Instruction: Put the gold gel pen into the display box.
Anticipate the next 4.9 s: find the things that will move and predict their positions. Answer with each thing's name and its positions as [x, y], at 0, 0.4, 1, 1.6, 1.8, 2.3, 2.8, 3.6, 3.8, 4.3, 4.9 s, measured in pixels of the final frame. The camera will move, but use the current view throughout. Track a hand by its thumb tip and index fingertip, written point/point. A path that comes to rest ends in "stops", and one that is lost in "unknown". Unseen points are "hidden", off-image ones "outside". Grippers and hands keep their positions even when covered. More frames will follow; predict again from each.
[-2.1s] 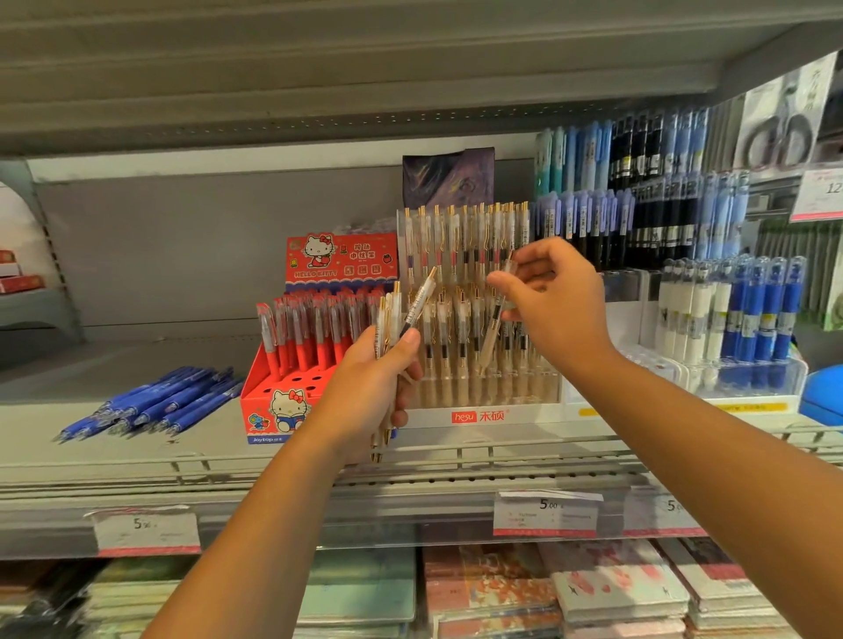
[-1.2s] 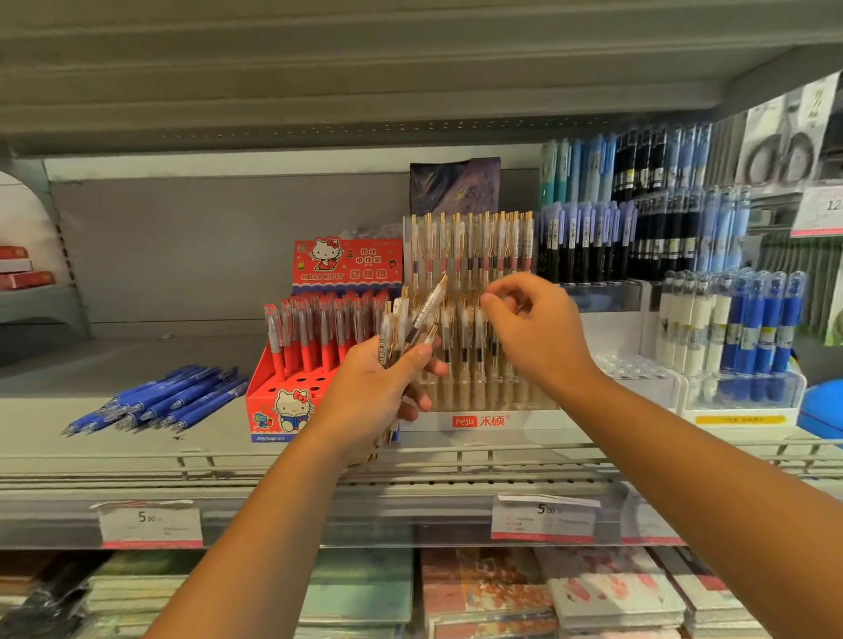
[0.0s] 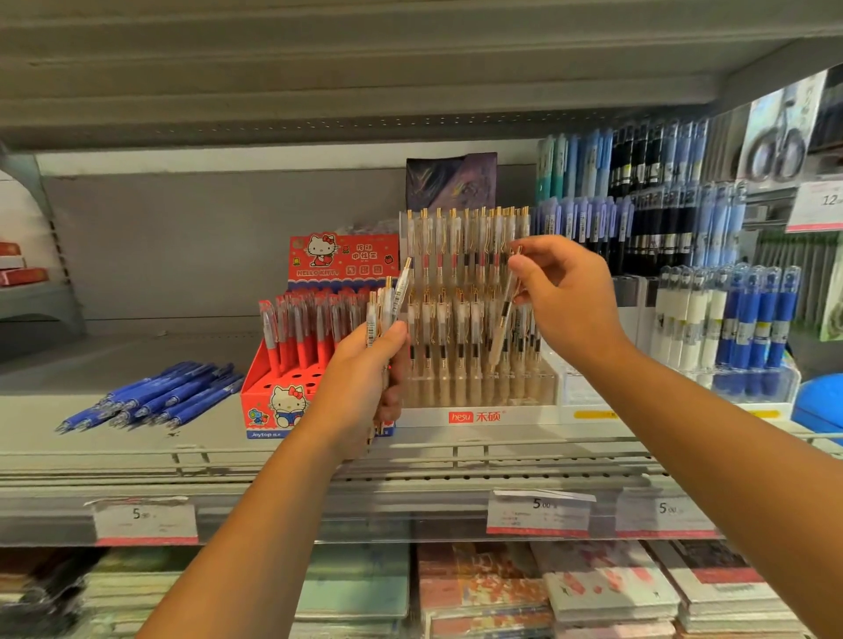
bunch of gold gel pens: [381, 340] [392, 353] [398, 344] [396, 345] [397, 342] [395, 341] [398, 340] [408, 351] [399, 351] hidden hidden
gold gel pen: [503, 314] [494, 342] [492, 350] stops
gold gel pen: hidden hidden hidden [434, 342] [473, 325] [523, 311] [508, 346] stops
gold gel pen: hidden hidden hidden hidden hidden hidden hidden [446, 327] [465, 323] [540, 308] [525, 347]
gold gel pen: hidden hidden hidden hidden hidden hidden hidden hidden hidden [397, 368] [419, 372]
left hand: [403, 325]/[407, 347] [403, 334]/[421, 337] [419, 337]/[431, 332] [417, 329]/[443, 327] [414, 330]/[439, 334] [407, 318]/[427, 346] [408, 340]/[426, 343] [431, 342]/[451, 332] [419, 338]/[441, 336] [399, 334]/[438, 334] [422, 349]/[423, 330]
right hand: [518, 256]/[513, 243] [492, 295]/[491, 283] [494, 294]/[495, 279] [454, 302]/[453, 283] [485, 284]/[491, 266] [525, 271]/[536, 258] [499, 314]/[514, 303] [461, 309]/[452, 284] [487, 288]/[501, 272] [548, 274]/[555, 255] [526, 317]/[529, 301]

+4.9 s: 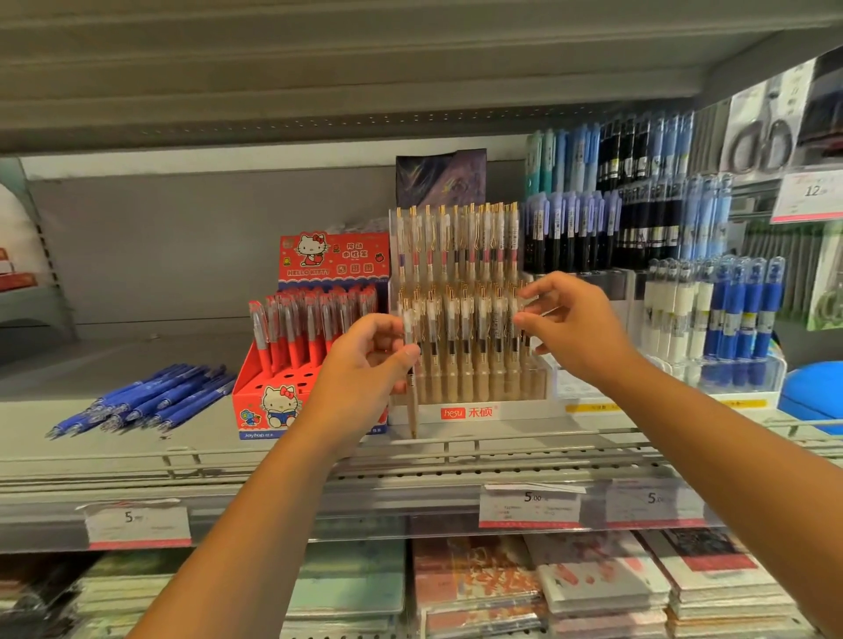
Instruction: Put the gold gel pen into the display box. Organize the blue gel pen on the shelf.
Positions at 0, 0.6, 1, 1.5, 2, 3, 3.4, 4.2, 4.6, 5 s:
gold gel pen: [410, 369] [512, 309] [557, 297] [536, 328] [534, 337] hidden hidden hidden hidden hidden
bunch of blue gel pens: [128, 401] [128, 401] [128, 401] [128, 401] [128, 401] [128, 401] [128, 401] [114, 405] [146, 409] [118, 403]
left hand: [412, 347]/[412, 328] [522, 280]/[520, 258] [508, 349]/[500, 269] [504, 348]/[501, 270] [506, 348]/[503, 268] outside outside/[15, 381] [140, 392]/[96, 412] [156, 387]/[158, 404] [131, 405]/[114, 417]
right hand: [515, 312]/[518, 297] [503, 320]/[524, 289] [546, 308]/[581, 237] [523, 343]/[537, 281] [523, 356]/[533, 291] [89, 422]/[77, 390] [102, 375]/[125, 368] [164, 393]/[178, 387] [170, 381]/[184, 381] [176, 381]/[188, 385]

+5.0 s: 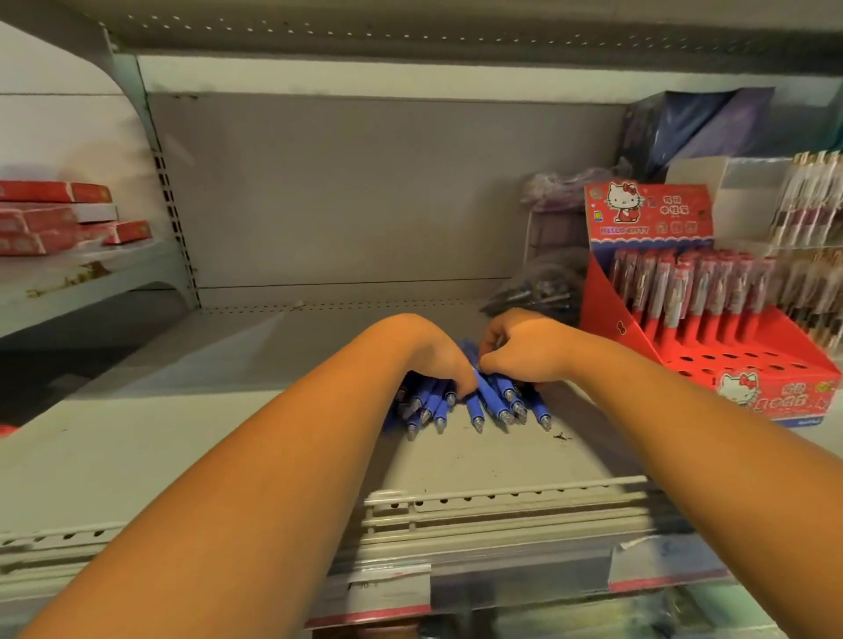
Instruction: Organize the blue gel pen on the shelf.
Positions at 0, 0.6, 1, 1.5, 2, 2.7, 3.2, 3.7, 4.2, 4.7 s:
bunch of blue gel pens: [428, 393] [390, 374] [406, 307] [838, 291] outside outside outside outside outside outside
blue gel pen: hidden hidden [509, 295] outside hidden outside outside outside outside outside
left hand: [453, 395]/[445, 411] [399, 390]/[391, 388] [430, 321]/[422, 319] outside outside outside outside outside outside outside
right hand: [481, 363]/[486, 367] [494, 337]/[481, 343] [495, 273]/[508, 235] outside unknown

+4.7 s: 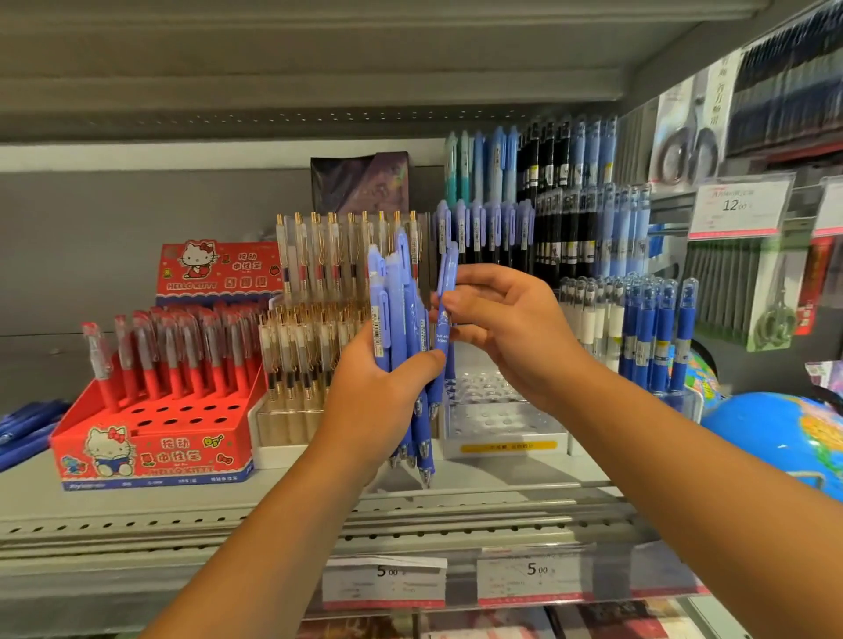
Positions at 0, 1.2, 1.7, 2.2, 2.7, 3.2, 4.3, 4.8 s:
blue gel pen: [444, 319] [459, 337] [444, 351] stops
blue gel pen: hidden hidden [428, 360] [456, 338] [491, 313] [485, 337] stops
blue gel pen: hidden hidden hidden hidden hidden hidden [458, 324] [499, 313]
left hand: [438, 347]/[436, 325] [431, 359]/[425, 343] [429, 347]/[428, 323] [414, 349]/[410, 345] [426, 344]/[416, 334] [431, 343]/[420, 332] [423, 342]/[419, 335] [424, 345]/[416, 341]
right hand: [443, 296]/[446, 278] [470, 318]/[466, 288] [431, 301]/[428, 305] [471, 285]/[463, 270] [499, 272]/[495, 252] [485, 308]/[487, 298] [472, 283]/[466, 266] [514, 280]/[506, 257]

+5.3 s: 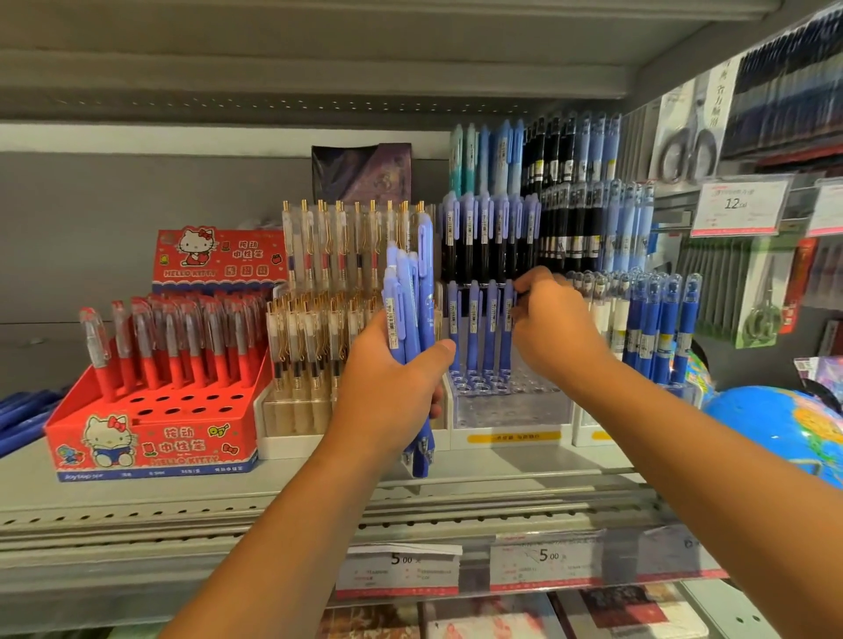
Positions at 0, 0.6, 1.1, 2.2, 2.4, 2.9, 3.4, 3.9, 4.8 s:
bunch of blue gel pens: [411, 343] [424, 360] [409, 357] [411, 361] [411, 360] [412, 362] [412, 357] stops
blue gel pen: hidden [452, 301] [518, 272] [520, 331] [519, 336] [523, 330] hidden hidden [521, 327]
blue gel pen: hidden hidden hidden hidden hidden hidden [429, 318] [452, 345] [542, 286]
left hand: [446, 339]/[437, 321] [467, 347]/[460, 333] [435, 337]/[435, 323] [434, 343]/[438, 329] [435, 344]/[438, 326] [435, 347]/[440, 329] [442, 336]/[443, 307] [445, 329]/[434, 306] [438, 339]/[438, 317]
right hand: [528, 316]/[522, 284] [449, 284]/[446, 273] [517, 255]/[533, 210] [516, 294]/[513, 269] [518, 298]/[507, 271] [546, 304]/[527, 264] [435, 315]/[433, 306] [461, 325]/[459, 309] [525, 233]/[553, 219]

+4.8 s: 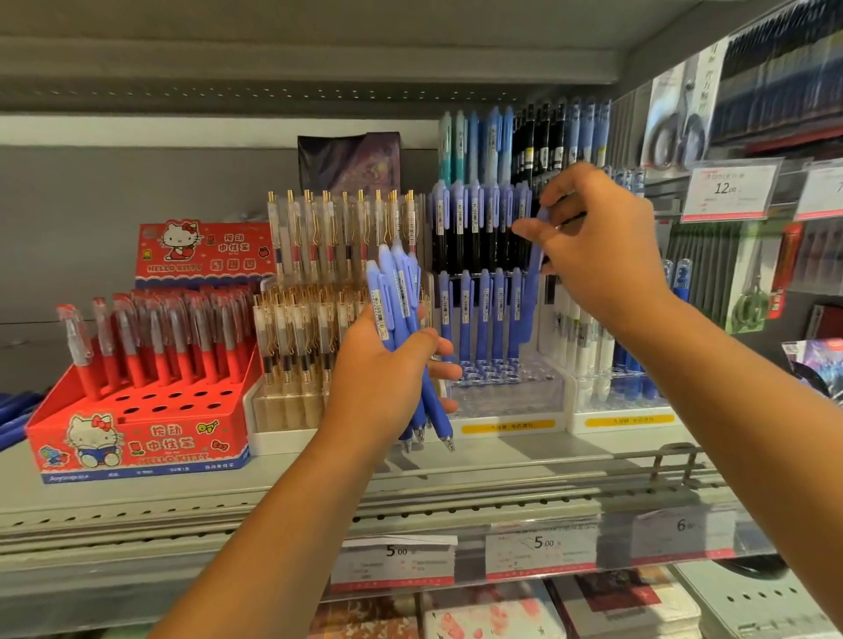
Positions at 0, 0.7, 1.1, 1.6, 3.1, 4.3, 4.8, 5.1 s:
blue gel pen: [533, 274] [527, 310] [530, 317] hidden hidden hidden hidden hidden
blue gel pen: hidden hidden hidden [433, 313] [449, 325] stops
blue gel pen: hidden hidden hidden hidden hidden [484, 289] [469, 321] [468, 322]
left hand: [430, 329]/[429, 307] [432, 331]/[432, 305] [440, 329]/[435, 309] [439, 318]/[432, 294] [442, 307]/[436, 301] [433, 305]/[435, 335] [425, 303]/[433, 296] [425, 299]/[430, 286]
right hand: [515, 220]/[543, 205] [506, 260]/[530, 239] [546, 257]/[544, 263] [436, 287]/[439, 267] [453, 299]/[459, 284] [499, 246]/[503, 216] [469, 293]/[464, 269] [469, 297]/[471, 277]

